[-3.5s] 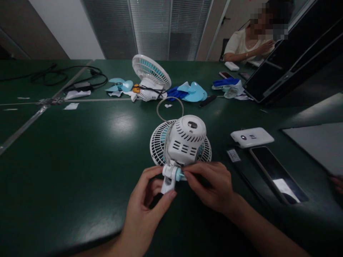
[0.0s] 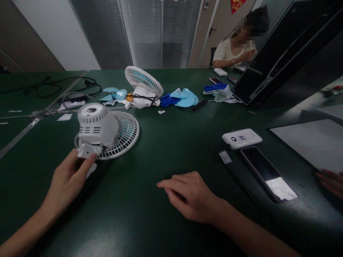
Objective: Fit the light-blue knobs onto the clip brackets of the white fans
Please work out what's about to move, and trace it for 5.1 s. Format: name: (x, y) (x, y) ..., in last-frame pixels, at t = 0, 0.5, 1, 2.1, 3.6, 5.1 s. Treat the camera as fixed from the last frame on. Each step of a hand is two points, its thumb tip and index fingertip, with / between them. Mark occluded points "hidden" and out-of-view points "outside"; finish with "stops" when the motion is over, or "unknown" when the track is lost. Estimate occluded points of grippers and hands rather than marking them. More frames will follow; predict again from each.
white desk fan: (106, 131) (167, 144) stops
light-blue knob: hidden (149, 180) (164, 194) (179, 183) hidden (165, 173)
white clip bracket: (92, 169) (145, 185) (146, 200) (155, 188) (158, 180) (157, 180)
left hand: (98, 153)/(97, 153) (159, 175)/(160, 174) (145, 206)/(152, 182) (166, 187)/(154, 179) (161, 190)/(156, 169) (159, 190)/(155, 173)
right hand: (170, 191)/(159, 187) (170, 184)/(161, 182) (164, 200)/(157, 187) (176, 188)/(175, 179) (180, 179)/(163, 173) (172, 178)/(167, 172)

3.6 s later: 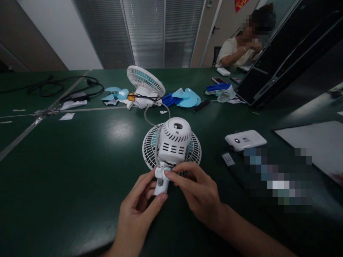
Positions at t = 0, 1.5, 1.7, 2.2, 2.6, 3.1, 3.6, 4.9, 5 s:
right hand: (184, 181)/(167, 174) (175, 179)/(170, 173) (171, 178)/(174, 185) (174, 178)/(172, 175) (174, 183)/(171, 182) (177, 179)/(172, 179) (178, 180)/(171, 178) (175, 182)/(170, 168) (179, 181)/(171, 175)

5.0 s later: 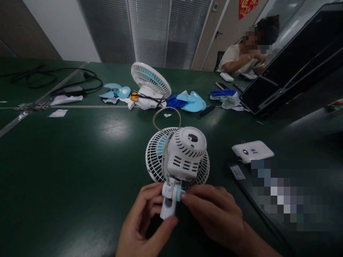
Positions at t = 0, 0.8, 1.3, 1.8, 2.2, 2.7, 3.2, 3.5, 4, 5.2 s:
right hand: (191, 202)/(182, 195) (190, 196)/(186, 194) (189, 197)/(186, 194) (189, 197)/(186, 194) (194, 193)/(185, 191) (193, 204)/(185, 201) (189, 204)/(184, 201) (193, 195)/(185, 192) (194, 202)/(185, 200) (195, 199)/(184, 195)

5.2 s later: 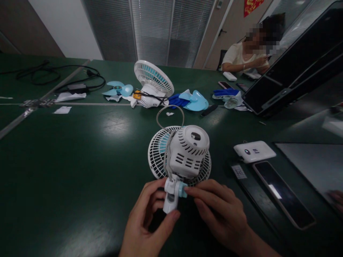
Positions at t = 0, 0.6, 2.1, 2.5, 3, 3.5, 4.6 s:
left hand: (177, 208)/(167, 184) (177, 207)/(168, 183) (177, 207)/(167, 183) (176, 208)/(167, 184) (176, 209)/(169, 187) (175, 207)/(167, 185) (176, 210)/(172, 192)
right hand: (198, 195)/(186, 191) (200, 193)/(188, 190) (198, 202)/(185, 197) (197, 201)/(184, 196) (195, 195)/(184, 187) (193, 196)/(182, 186) (187, 197)/(181, 190)

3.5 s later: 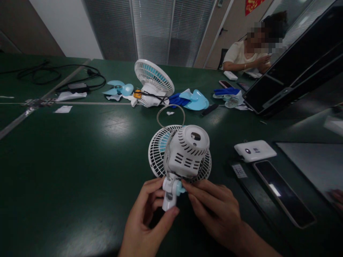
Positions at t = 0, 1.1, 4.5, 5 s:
white clip bracket: hidden hidden (44, 145) (70, 146)
left hand: (176, 205)/(167, 184) (176, 209)/(172, 191) unknown
right hand: (193, 195)/(182, 185) (188, 196)/(182, 189) (189, 203)/(178, 199) (187, 201)/(177, 198)

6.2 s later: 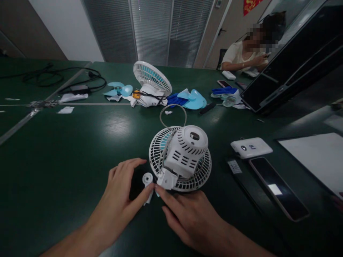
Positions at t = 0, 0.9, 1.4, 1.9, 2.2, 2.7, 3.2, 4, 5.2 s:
light-blue knob: (158, 193) hidden hidden (192, 210) (191, 200) (182, 192) (172, 184) (164, 180) (159, 174)
white clip bracket: (148, 187) (157, 200) (162, 195) (162, 192) (162, 192) (162, 192) (165, 190) (156, 185) (152, 180)
left hand: (150, 185)/(151, 167) (165, 199)/(157, 189) (164, 212)/(159, 183) (163, 211)/(158, 183) (162, 210)/(158, 182) (163, 210)/(160, 181) (164, 205)/(159, 179) (162, 185)/(168, 172) (161, 179)/(161, 168)
right hand: (167, 211)/(155, 190) (168, 210)/(167, 205) (168, 214)/(167, 203) (192, 218)/(190, 204) (194, 208)/(188, 191) (184, 203)/(186, 188) (185, 198)/(174, 182) (193, 203)/(177, 186) unknown

